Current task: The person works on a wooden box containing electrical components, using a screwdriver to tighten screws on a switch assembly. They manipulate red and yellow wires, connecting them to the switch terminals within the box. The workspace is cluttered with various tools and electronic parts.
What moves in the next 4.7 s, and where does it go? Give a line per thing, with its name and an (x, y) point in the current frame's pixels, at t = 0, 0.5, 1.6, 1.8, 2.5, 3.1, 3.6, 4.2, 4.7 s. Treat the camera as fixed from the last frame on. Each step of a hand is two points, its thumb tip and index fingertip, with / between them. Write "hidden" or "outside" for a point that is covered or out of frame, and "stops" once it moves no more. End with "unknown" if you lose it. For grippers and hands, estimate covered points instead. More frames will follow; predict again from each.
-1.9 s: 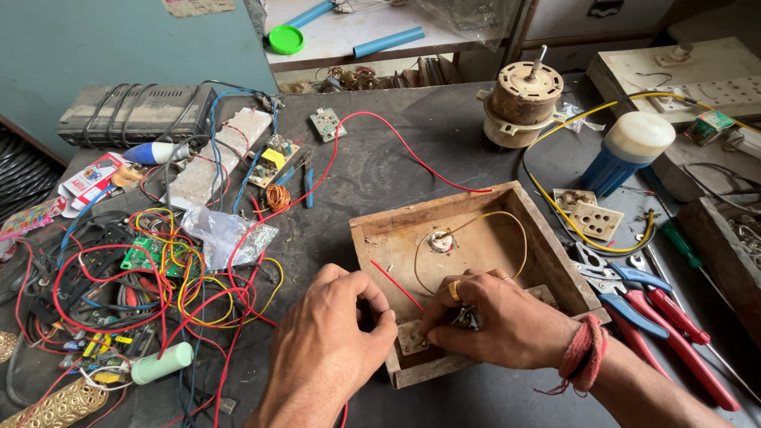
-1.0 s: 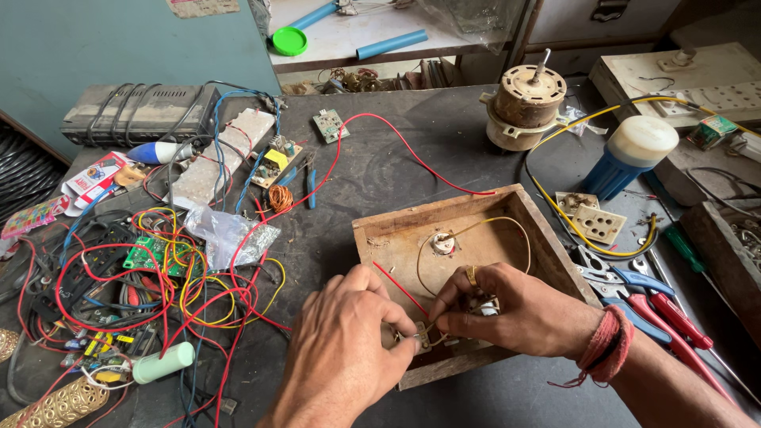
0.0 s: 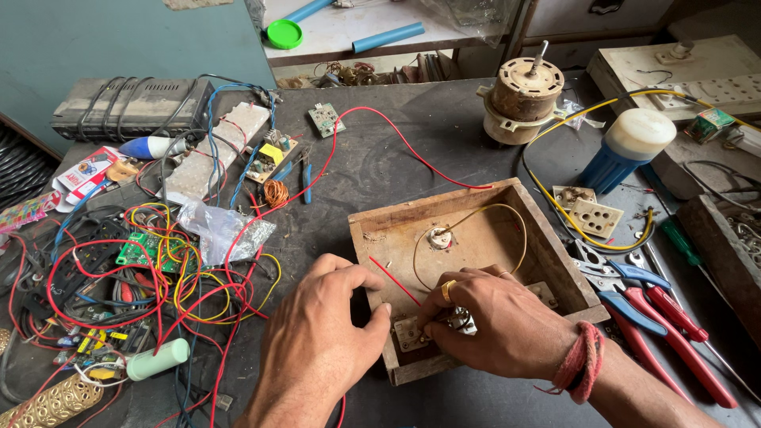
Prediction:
left hand: (383, 310)/(371, 284) (386, 310)/(371, 283) (384, 310)/(373, 283) (378, 305)/(373, 280) (375, 301)/(374, 281) (374, 295)/(374, 278) (375, 299)/(344, 261) (375, 298)/(352, 275) (374, 299)/(351, 277)
right hand: (435, 336)/(423, 322) (434, 335)/(423, 324) (416, 336)/(404, 322) (417, 341)/(413, 325) (404, 329)/(400, 316) (401, 319)/(395, 313) (447, 341)/(445, 324) (415, 347)/(399, 318) (411, 349)/(398, 329)

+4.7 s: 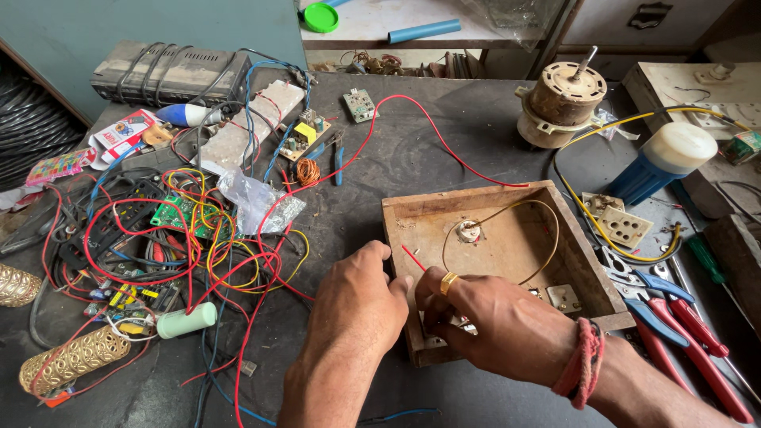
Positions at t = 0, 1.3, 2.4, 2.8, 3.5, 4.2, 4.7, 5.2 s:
right hand: (440, 331)/(428, 311) (442, 322)/(445, 300) (446, 335)/(428, 327) (444, 335)/(431, 329) (447, 332)/(434, 332) (448, 337)/(430, 329) (450, 338)/(433, 334) (448, 336)/(430, 325)

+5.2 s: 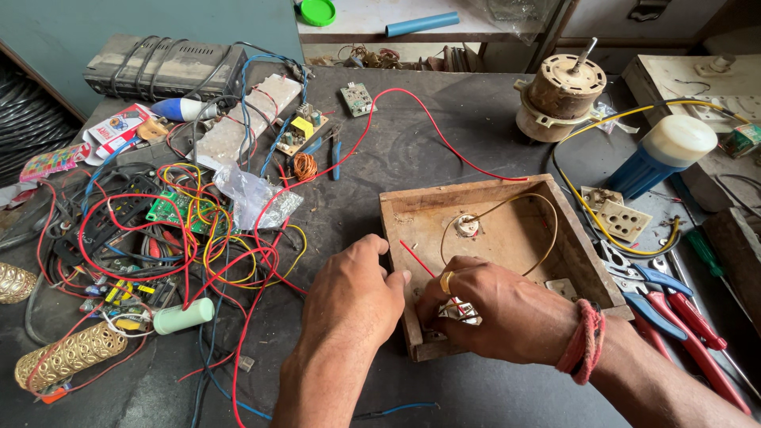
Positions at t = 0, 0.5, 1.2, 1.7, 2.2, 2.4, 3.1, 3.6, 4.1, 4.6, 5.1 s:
right hand: (445, 330)/(427, 320) (439, 329)/(426, 316) (447, 331)/(427, 327) (448, 330)/(430, 326) (451, 331)/(431, 317) (450, 329)/(429, 318) (456, 320)/(446, 302) (457, 318)/(451, 303) (467, 305)/(456, 294) (465, 312)/(453, 310) (460, 325)/(451, 317)

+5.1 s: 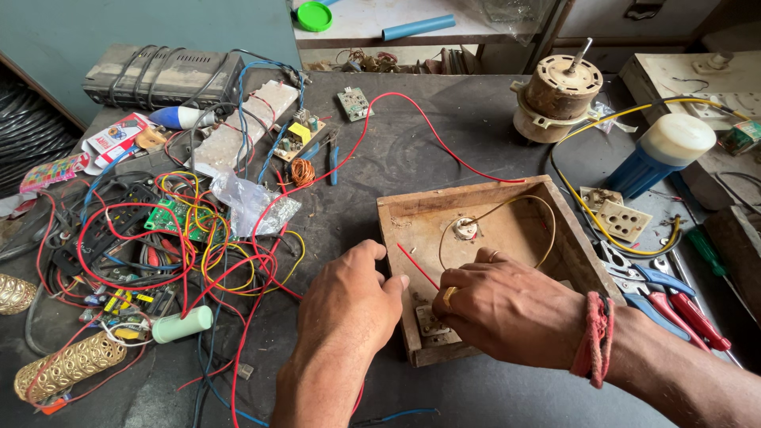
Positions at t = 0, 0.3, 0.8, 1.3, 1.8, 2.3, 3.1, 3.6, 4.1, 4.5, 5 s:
red-handled screwdriver: (711, 333) (711, 333) (711, 333) (711, 333) (711, 333) (711, 333) (716, 316) (719, 310) (450, 308) (429, 315) (416, 321)
short pale yellow wire: hidden hidden hidden (457, 319) (457, 319) (452, 326) (482, 306) (471, 313) hidden hidden hidden
left hand: (402, 281)/(378, 256) (402, 281)/(378, 256) (402, 281)/(378, 256) (403, 281)/(374, 252) (406, 279)/(375, 248) (430, 311)/(429, 292) (444, 321)/(441, 303) (440, 322)/(437, 307) (435, 317)/(436, 305) (423, 308)/(415, 291) (421, 295)/(427, 288)
right hand: (458, 329)/(449, 321) (460, 325)/(451, 319) (461, 332)/(456, 328) (477, 300)/(462, 284) (474, 318)/(470, 310) (474, 316)/(470, 301) (602, 264)/(588, 235) (698, 303)/(690, 279) (457, 314)/(443, 263) (439, 324)/(422, 279) (430, 332)/(410, 291)

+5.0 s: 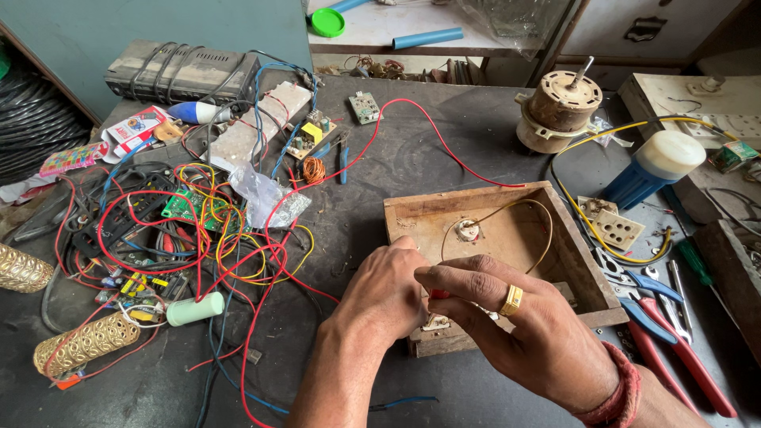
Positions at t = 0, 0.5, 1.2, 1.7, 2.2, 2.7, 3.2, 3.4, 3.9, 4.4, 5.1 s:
red-handled screwdriver: (436, 296) hidden hidden (426, 313) (430, 312) (428, 308) (424, 309) hidden hidden hidden (612, 255)
left hand: (427, 288)/(432, 282) (436, 293)/(427, 296) (437, 287)/(421, 267) (431, 291)/(424, 277) (430, 286)/(421, 271) (429, 288)/(419, 279) (425, 282)/(416, 269) (428, 284)/(423, 281) (435, 285)/(423, 275) (426, 285)/(426, 279) (450, 313)/(441, 299)
right hand: (440, 316)/(424, 277) (440, 322)/(419, 280) (452, 313)/(418, 272) (445, 312)/(416, 268) (454, 313)/(424, 272) (450, 309)/(424, 263) (444, 312)/(419, 264) (439, 309)/(423, 263) (433, 317)/(422, 265) (437, 310)/(426, 266) (560, 264)/(547, 250)

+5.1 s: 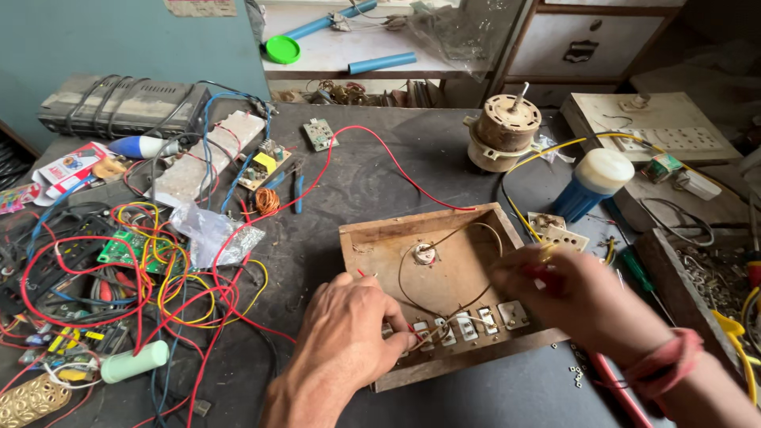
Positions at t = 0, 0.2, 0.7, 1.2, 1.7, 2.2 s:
red-handled screwdriver: (547, 281) (499, 323) (476, 322) (479, 328) (478, 327) (470, 327)
short pale yellow wire: (442, 326) (433, 337) (429, 320) (425, 349) (426, 350) (419, 334)
left hand: (408, 344)/(399, 330) (406, 340)/(403, 327) (420, 328)/(419, 316) (406, 327)/(407, 324) (403, 332)/(407, 327) (404, 336)/(406, 325)
right hand: (510, 286)/(498, 273) (464, 331)/(439, 310) (441, 335)/(429, 317) (455, 347)/(450, 342) (456, 345)/(449, 337) (438, 339)/(420, 326)

